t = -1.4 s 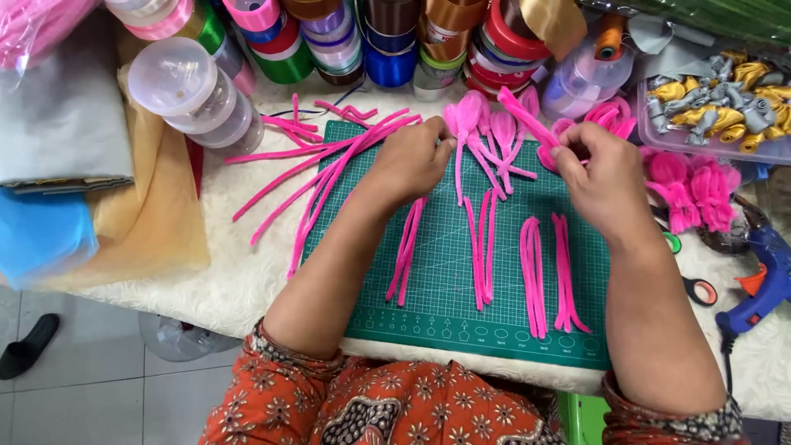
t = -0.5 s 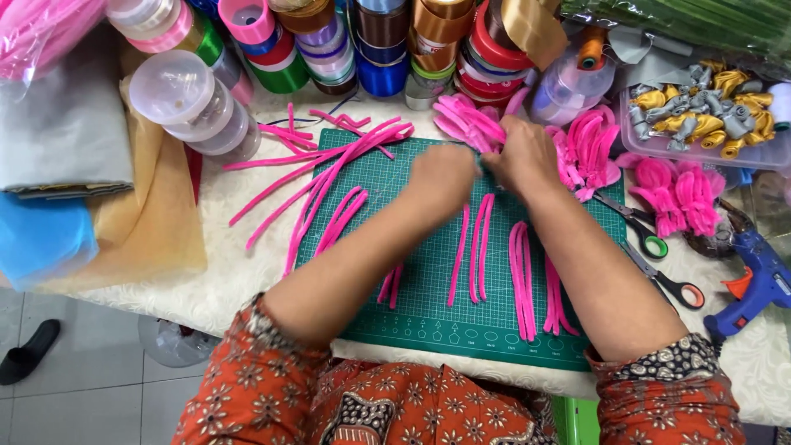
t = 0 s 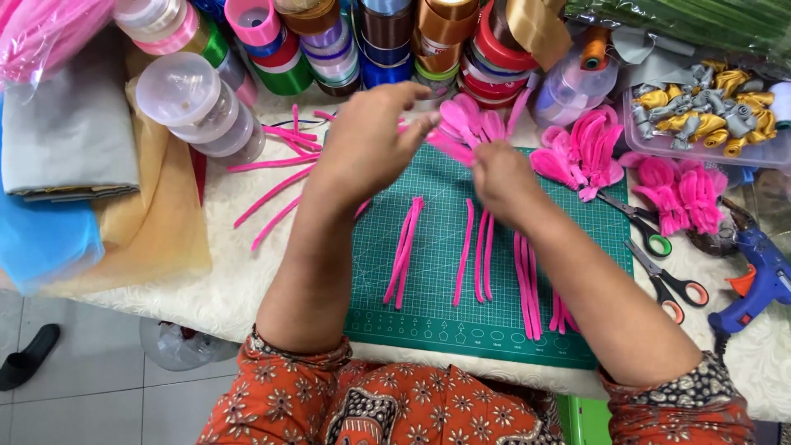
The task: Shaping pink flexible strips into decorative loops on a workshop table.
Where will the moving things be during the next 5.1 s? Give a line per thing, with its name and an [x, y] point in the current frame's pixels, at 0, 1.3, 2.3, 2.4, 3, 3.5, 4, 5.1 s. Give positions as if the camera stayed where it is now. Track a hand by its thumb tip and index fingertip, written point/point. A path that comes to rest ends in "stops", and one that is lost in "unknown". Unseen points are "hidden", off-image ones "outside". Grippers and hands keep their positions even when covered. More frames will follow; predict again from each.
pink pipe cleaner (inner loop): [450, 146] [514, 111] [517, 58] [518, 59] [513, 75] [478, 125] [526, 100] [473, 106]
left hand: [432, 115]/[431, 92] [458, 120]/[458, 121] [507, 78]/[502, 78] [509, 80]/[503, 80] [499, 78]/[498, 60] [471, 91]/[480, 39] [478, 57]/[520, 30] [464, 63]/[478, 51]
right hand: [476, 163]/[475, 164] [565, 132]/[562, 108] [491, 124]/[511, 106] [492, 119]/[506, 107] [509, 122]/[504, 127] [495, 158]/[488, 165] [531, 155]/[549, 166] [512, 135]/[500, 124]

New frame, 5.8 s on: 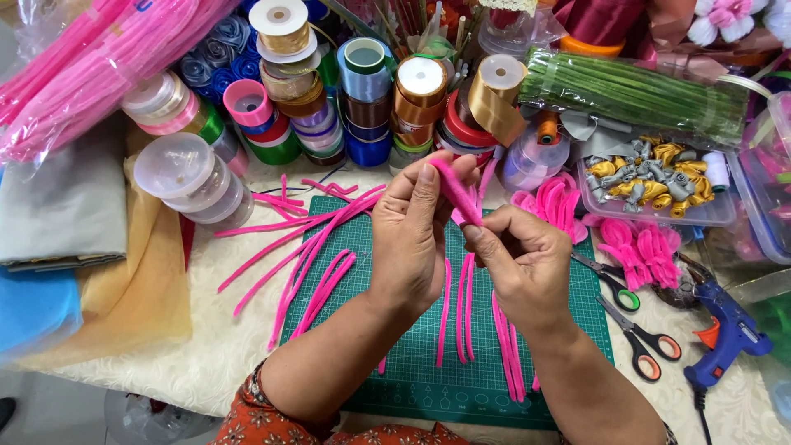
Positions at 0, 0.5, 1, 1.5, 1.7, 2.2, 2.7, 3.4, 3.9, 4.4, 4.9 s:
pink pipe cleaner (inner loop): [456, 192] [470, 188] [508, 227] [508, 236] [509, 236] [509, 231] [510, 228] [412, 165] [394, 157] [431, 164] [390, 137]
pink pipe cleaner (outer loop): [418, 271] [418, 271] [418, 271] [418, 271] [418, 271] [418, 271] [418, 271] [418, 271] [408, 263] [456, 218] [452, 218]
left hand: [431, 167]/[449, 153] [472, 183]/[490, 179] [503, 227]/[512, 257] [507, 239]/[514, 270] [506, 238]/[515, 270] [505, 229]/[518, 261] [505, 234]/[520, 265] [419, 186]/[443, 177] [409, 180]/[431, 161] [449, 192]/[449, 180] [428, 164]/[434, 148]
right hand: [466, 222]/[464, 240] [462, 240]/[465, 254] [516, 223]/[513, 214] [515, 231]/[510, 230] [520, 230]/[516, 231] [522, 226]/[513, 219] [523, 222]/[514, 227] [456, 205]/[469, 234] [416, 241]/[431, 254] [467, 208]/[466, 211] [461, 192]/[472, 181]

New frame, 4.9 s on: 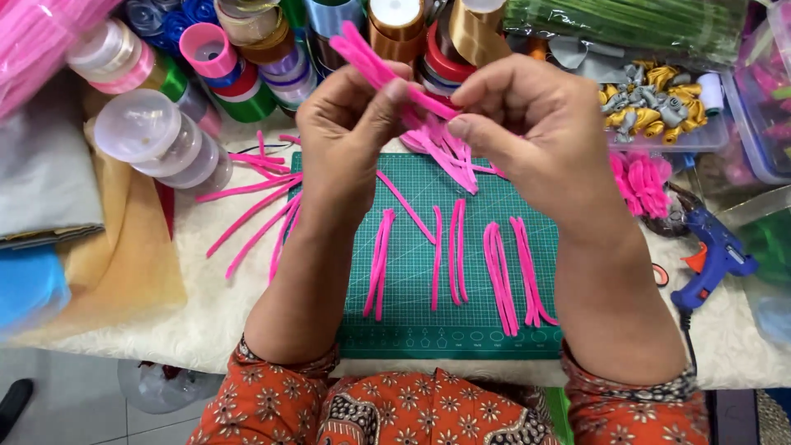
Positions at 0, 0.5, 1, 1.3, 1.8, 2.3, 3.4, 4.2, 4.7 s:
pink pipe cleaner (inner loop): [361, 62] [289, 51] [237, 49] [230, 50] [237, 48] [310, 30] [421, 66] [443, 91] [444, 88]
pink pipe cleaner (outer loop): [414, 90] [356, 89] [316, 95] [303, 93] [295, 96] [325, 42] [451, 34] [454, 38] [456, 40]
bundle of pink pipe cleaners with flared ends: [528, 272] [528, 272] [549, 231] [547, 215] stops
bundle of pink pipe cleaners: [501, 278] [501, 278] [501, 278] [501, 278] [522, 225] [513, 194] stops
left hand: [405, 89]/[410, 72] [332, 72]/[342, 56] [292, 74]/[301, 55] [286, 73]/[295, 51] [296, 70]/[303, 51] [352, 46]/[358, 29] [426, 83]/[434, 96] [444, 106]/[454, 120] [444, 106]/[457, 118]
right hand: [443, 120]/[453, 106] [523, 228]/[526, 202] [563, 254]/[562, 253] [529, 259]/[537, 251] [531, 240]/[531, 236] [523, 44]/[527, 19] [475, 72]/[475, 66] [468, 80]/[463, 56] [475, 78]/[471, 66]

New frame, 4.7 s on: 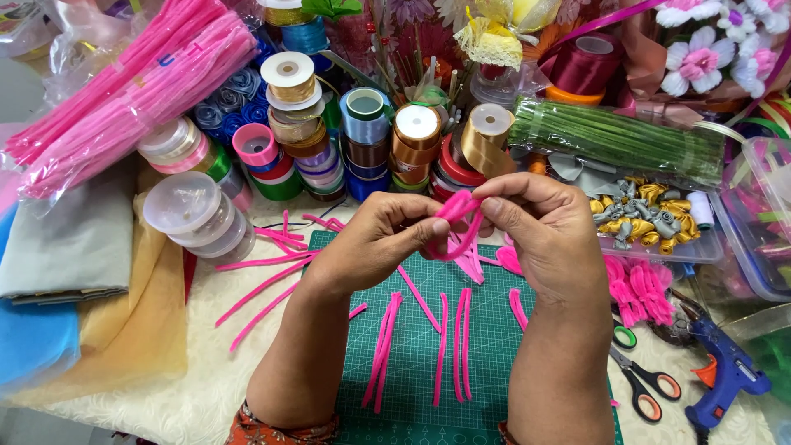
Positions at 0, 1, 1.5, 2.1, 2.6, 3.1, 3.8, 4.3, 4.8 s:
pink pipe cleaner (inner loop): [455, 208] [418, 205] [416, 206] [405, 199] [332, 156] [425, 177] [459, 190] [467, 213] hidden
pink pipe cleaner (outer loop): [466, 237] [484, 191] [479, 190] [479, 187] [405, 164] [461, 231] [517, 191] [501, 197] [485, 207]
left hand: [454, 222]/[465, 232] [475, 215]/[421, 235] [463, 208]/[412, 239] [461, 198]/[421, 219] [411, 169]/[362, 189] [469, 243]/[425, 223] [453, 194]/[462, 215] [464, 216]/[471, 212] [464, 238]/[472, 231]
right hand: [482, 200]/[479, 189] [533, 173]/[526, 172] [525, 173]/[519, 172] [526, 172]/[522, 172] [427, 205]/[430, 196] [462, 202]/[463, 189] [565, 167]/[567, 160] [529, 162]/[535, 159] [508, 167]/[512, 162]

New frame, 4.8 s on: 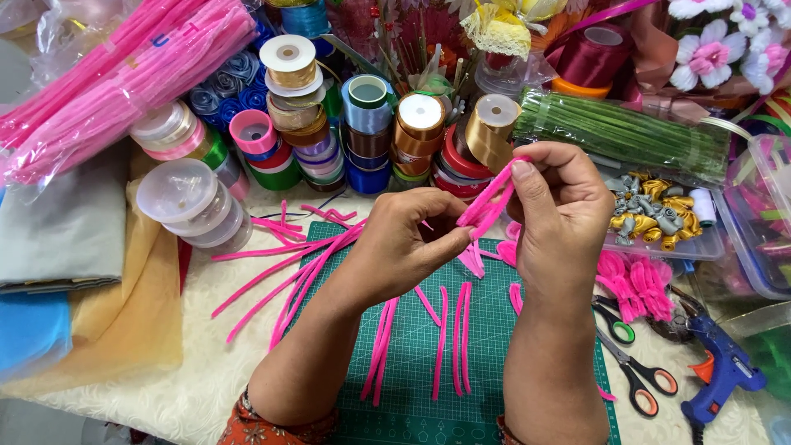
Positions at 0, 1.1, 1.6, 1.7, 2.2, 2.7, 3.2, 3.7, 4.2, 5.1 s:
pink pipe cleaner (outer loop): [492, 199] [456, 217] [458, 216] [462, 219] [453, 212] [448, 212] [441, 203] [447, 209] [446, 206] [441, 206]
left hand: [470, 230]/[478, 224] [460, 215]/[459, 212] [454, 211]/[466, 201] [455, 209]/[464, 195] [458, 205]/[462, 195] [463, 211]/[464, 210] [464, 199]/[459, 200] [466, 217]/[465, 207] [464, 212]/[464, 205] [456, 209]/[465, 200]
right hand: [516, 158]/[520, 154] [465, 185]/[468, 178] [474, 183]/[473, 180] [475, 190]/[471, 186] [469, 185]/[463, 181] [475, 180]/[468, 180] [477, 175]/[466, 176] [477, 179]/[465, 180] [478, 181]/[459, 176] [472, 187]/[462, 200]

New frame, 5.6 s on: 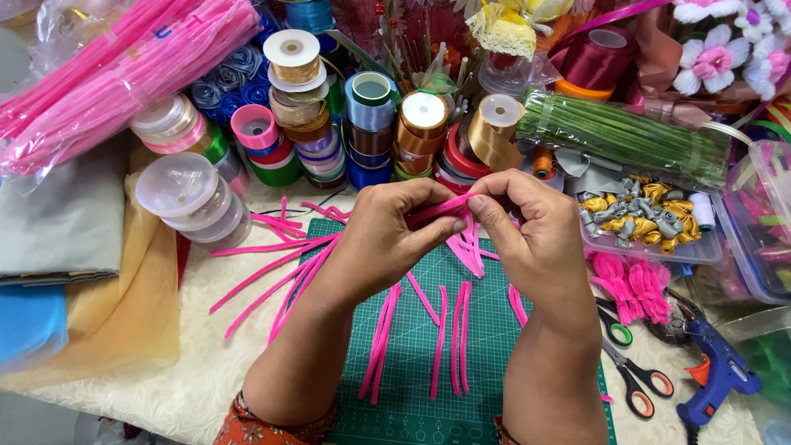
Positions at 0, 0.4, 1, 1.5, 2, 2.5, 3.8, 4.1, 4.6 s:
pink pipe cleaner (inner loop): hidden hidden [456, 229] [461, 209] [469, 198] [469, 197] [442, 172] [415, 147] [296, 98]
pink pipe cleaner (outer loop): [442, 209] [446, 208] [451, 223] [460, 204] [469, 193] [469, 193] [446, 165] [417, 140] [292, 91]
single pink pipe cleaner: [421, 297] [421, 297] [421, 297] [421, 297] [421, 297] [421, 297] [440, 252] [433, 221] [362, 156]
left hand: [459, 223]/[466, 205] [456, 235]/[458, 217] [459, 246]/[470, 242] [464, 222]/[469, 210] [463, 217]/[470, 210] [457, 217]/[468, 216] [453, 198]/[464, 194] [430, 174]/[442, 175] [326, 120]/[338, 109]
right hand: [473, 188]/[465, 200] [480, 191]/[470, 203] [485, 201]/[475, 211] [489, 182]/[479, 191] [495, 173]/[486, 179] [498, 169]/[491, 176] [443, 201]/[442, 204] [439, 199]/[438, 198] [407, 229]/[397, 226]

